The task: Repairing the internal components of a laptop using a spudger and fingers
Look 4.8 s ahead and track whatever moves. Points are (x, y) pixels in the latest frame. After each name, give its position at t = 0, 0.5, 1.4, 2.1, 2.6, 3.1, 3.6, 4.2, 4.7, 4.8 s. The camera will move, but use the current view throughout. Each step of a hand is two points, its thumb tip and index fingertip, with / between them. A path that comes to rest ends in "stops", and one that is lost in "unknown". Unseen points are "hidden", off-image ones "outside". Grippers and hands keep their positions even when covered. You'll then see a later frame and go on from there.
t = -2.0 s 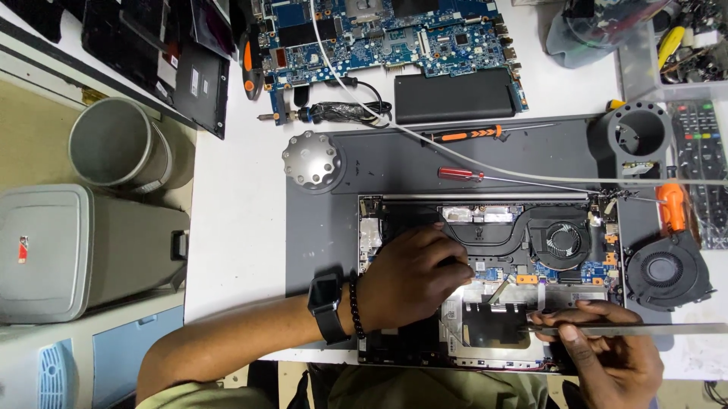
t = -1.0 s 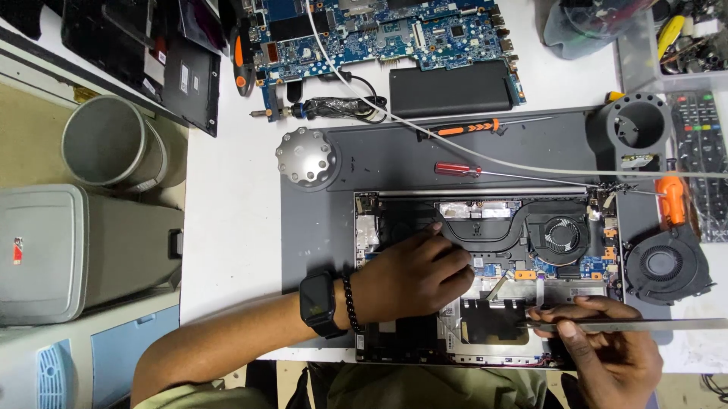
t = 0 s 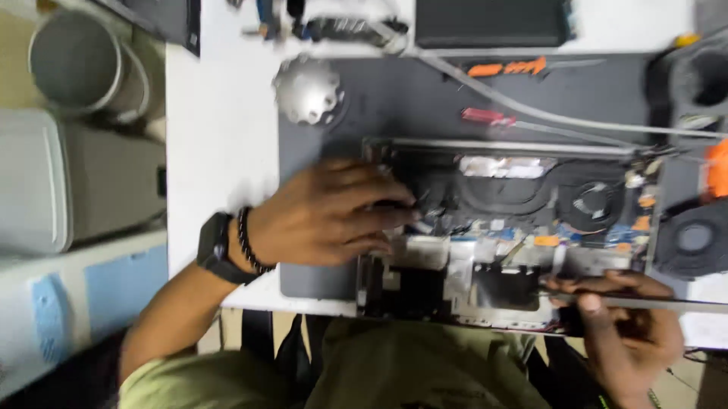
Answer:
flat metal spudger tool: (643, 301) (623, 301) (649, 304) (650, 306) (644, 305) (651, 306) (651, 311) (642, 312) stops
left hand: (395, 249)/(410, 219) (401, 219)/(404, 202) (381, 206)/(393, 202) (378, 198)/(383, 200) (381, 202)/(385, 202) (391, 204)/(389, 203) (396, 208)/(384, 201) (397, 209)/(387, 205) (385, 207)/(388, 208) (381, 207)/(385, 208)
right hand: (588, 295)/(611, 280) (586, 291)/(611, 279) (584, 294)/(604, 279) (580, 299)/(603, 282) (573, 297)/(595, 283) (574, 297)/(595, 284) (571, 301)/(592, 288) (570, 308)/(589, 290) (565, 308)/(585, 292) (564, 308)/(583, 292)

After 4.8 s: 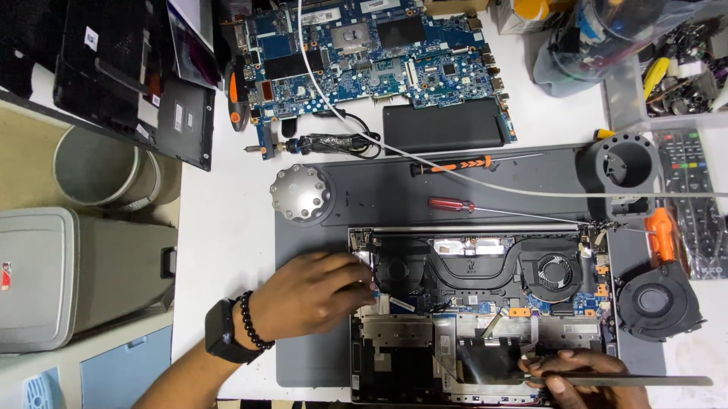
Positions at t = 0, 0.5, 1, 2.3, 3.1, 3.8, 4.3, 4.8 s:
flat metal spudger tool: (618, 379) (618, 382) (616, 382) (616, 381) (617, 385) (616, 385) (613, 404) (604, 403)
left hand: (363, 295)/(367, 296) (364, 297)/(374, 295) (365, 299)/(372, 294) (370, 302)/(369, 297) (374, 299)/(366, 292) (399, 325)/(389, 310) (501, 296)/(504, 295) (469, 301)/(513, 266)
right hand: (551, 379)/(566, 361) (551, 380)/(562, 367) (550, 376)/(547, 371) (550, 376)/(565, 360) (552, 380)/(559, 369) (549, 383)/(567, 369) outside/(569, 380) (551, 400)/(564, 382)

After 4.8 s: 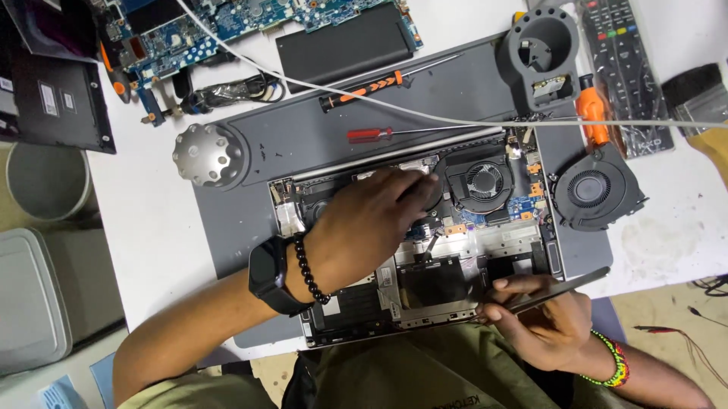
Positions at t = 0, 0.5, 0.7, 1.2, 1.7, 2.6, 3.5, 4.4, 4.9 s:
left hand: (403, 228)/(433, 181) (388, 236)/(410, 204) (399, 234)/(406, 212) (396, 227)/(401, 211) (377, 221)/(399, 201) (277, 177)/(286, 183) (304, 189)/(305, 170) (328, 211)/(338, 203) (333, 225)/(347, 196)
right hand: (493, 305)/(505, 286) (493, 306)/(509, 285) (495, 305)/(508, 286) (493, 314)/(509, 302) (495, 318)/(503, 310) (523, 299)/(535, 284) (510, 294)/(533, 279) (501, 302)/(515, 292) (503, 302)/(513, 281)

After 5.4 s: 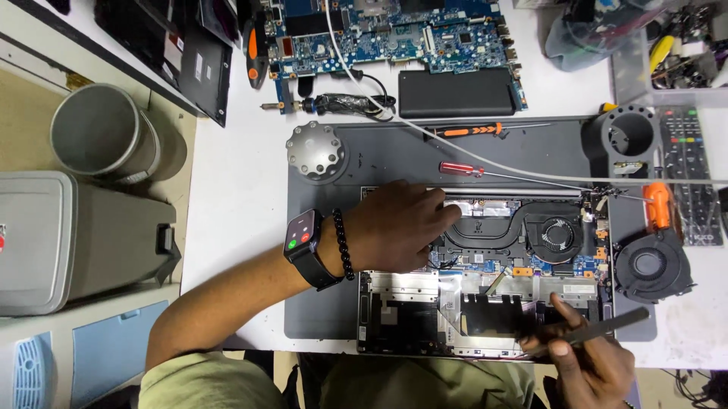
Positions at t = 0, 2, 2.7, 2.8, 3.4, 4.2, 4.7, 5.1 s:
flat metal spudger tool: (584, 334) (572, 335) (563, 335) (562, 336) (554, 341) (537, 319) (564, 352) (570, 352)
left hand: (423, 249)/(441, 222) (441, 314)/(467, 293) (395, 236)/(422, 235) (395, 236)/(421, 234) (375, 228)/(418, 220) (420, 247)/(419, 228) (422, 244)/(418, 229) (443, 250)/(459, 235)
right hand: (556, 342)/(561, 300) (565, 343)/(551, 312) (559, 334)/(549, 317) (557, 337)/(548, 317) (552, 341)/(543, 317) (537, 332)/(527, 331) (558, 358)/(549, 363) (560, 358)/(544, 362)

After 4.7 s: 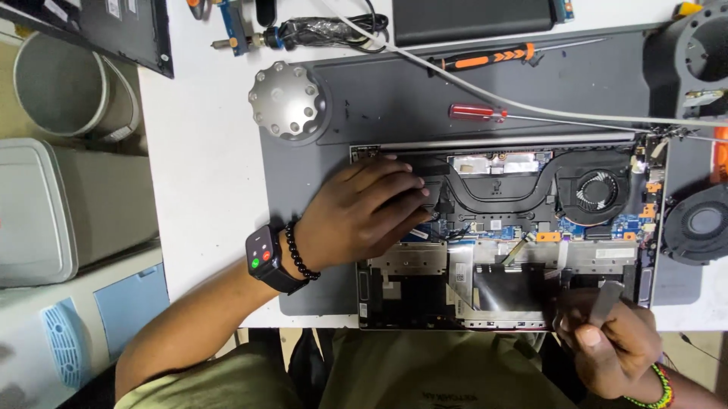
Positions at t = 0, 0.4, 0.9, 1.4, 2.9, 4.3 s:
flat metal spudger tool: (596, 319) (609, 332) (612, 339) (611, 334) (650, 319) (635, 311)
left hand: (430, 214)/(426, 197) (457, 220)/(478, 202) (485, 210)/(501, 188) (498, 199)/(498, 206) (466, 196)/(472, 207) (455, 204)/(451, 217)
right hand: (589, 328)/(575, 328) (598, 342)/(574, 339) (607, 350)/(570, 338) (614, 356)/(574, 339) (650, 345)/(592, 335) (630, 337)/(584, 328)

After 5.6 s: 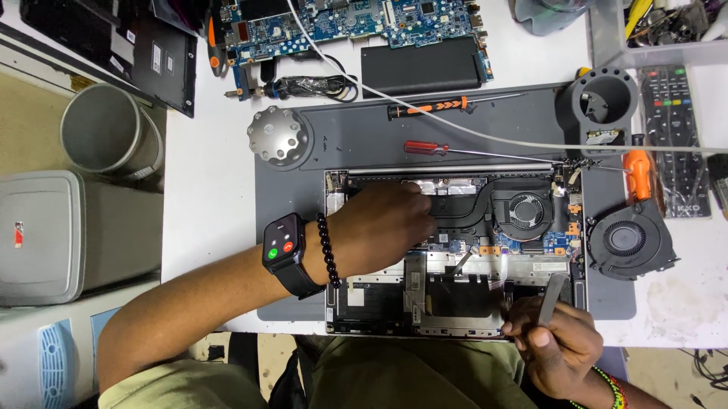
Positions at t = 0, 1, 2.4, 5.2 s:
left hand: (414, 229)/(405, 236) (437, 221)/(425, 216) (446, 211)/(430, 211) (456, 215)/(445, 208)

